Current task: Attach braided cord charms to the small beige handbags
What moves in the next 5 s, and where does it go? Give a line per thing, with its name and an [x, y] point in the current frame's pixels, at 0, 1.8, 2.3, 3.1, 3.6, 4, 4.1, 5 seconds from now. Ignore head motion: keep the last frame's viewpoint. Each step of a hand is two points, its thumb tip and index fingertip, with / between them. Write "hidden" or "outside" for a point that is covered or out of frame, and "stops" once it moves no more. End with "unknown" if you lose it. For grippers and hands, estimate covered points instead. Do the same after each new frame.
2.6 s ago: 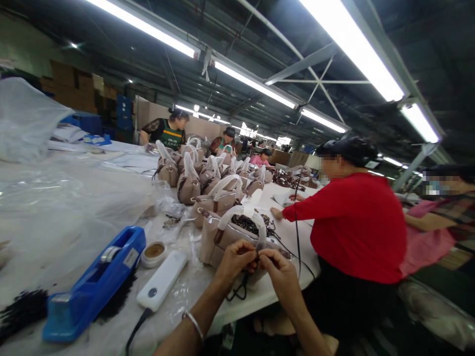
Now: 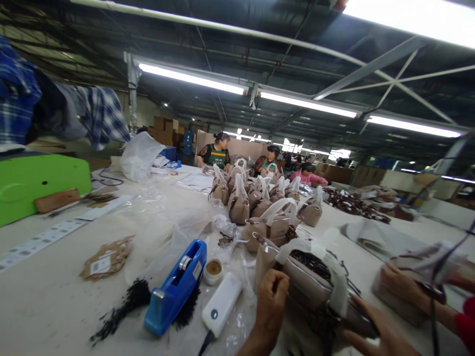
small beige handbag: [310, 287] hidden [284, 207] [283, 211] stops
small beige handbag: [270, 230] [270, 230] [270, 230] [270, 230] [299, 256] [315, 275] [318, 275] [300, 289]

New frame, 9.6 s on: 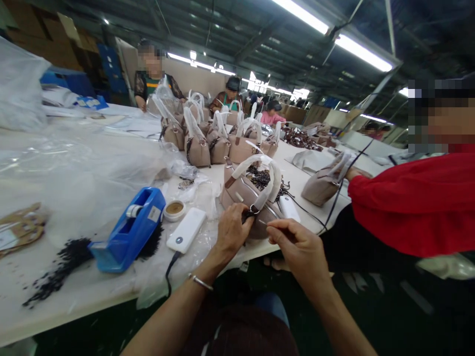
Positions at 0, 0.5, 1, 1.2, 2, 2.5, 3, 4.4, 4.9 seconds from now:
small beige handbag: [249, 201] [249, 194] [249, 193] [250, 193] [248, 193] [248, 194] [246, 190] [247, 195] [251, 193]
right hand: [269, 227]/[267, 227] [261, 218]/[260, 221] [259, 221]/[258, 223] [259, 219]/[257, 223] [259, 217]/[257, 219] [259, 215]/[256, 215] [259, 212]/[258, 212] [259, 217]/[257, 216] [260, 218]/[258, 224]

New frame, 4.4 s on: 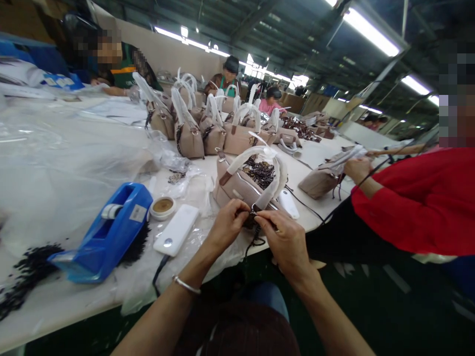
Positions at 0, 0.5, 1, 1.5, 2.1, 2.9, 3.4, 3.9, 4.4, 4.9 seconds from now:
left hand: [247, 212]/[250, 213] [256, 214]/[252, 216] [254, 214]/[253, 218] [251, 204]/[251, 208] [252, 197]/[251, 199] [259, 212]/[260, 208] [264, 211]/[258, 208] [259, 212]/[263, 212] [260, 198]/[264, 198] [262, 203]/[267, 202]
right hand: [258, 217]/[256, 216] [259, 218]/[257, 225] [257, 215]/[257, 223] [268, 209]/[266, 207] [273, 207]/[271, 205] [270, 209]/[266, 206] [268, 213]/[264, 208] [270, 209]/[269, 210] [270, 206]/[267, 202] [270, 208]/[268, 207]

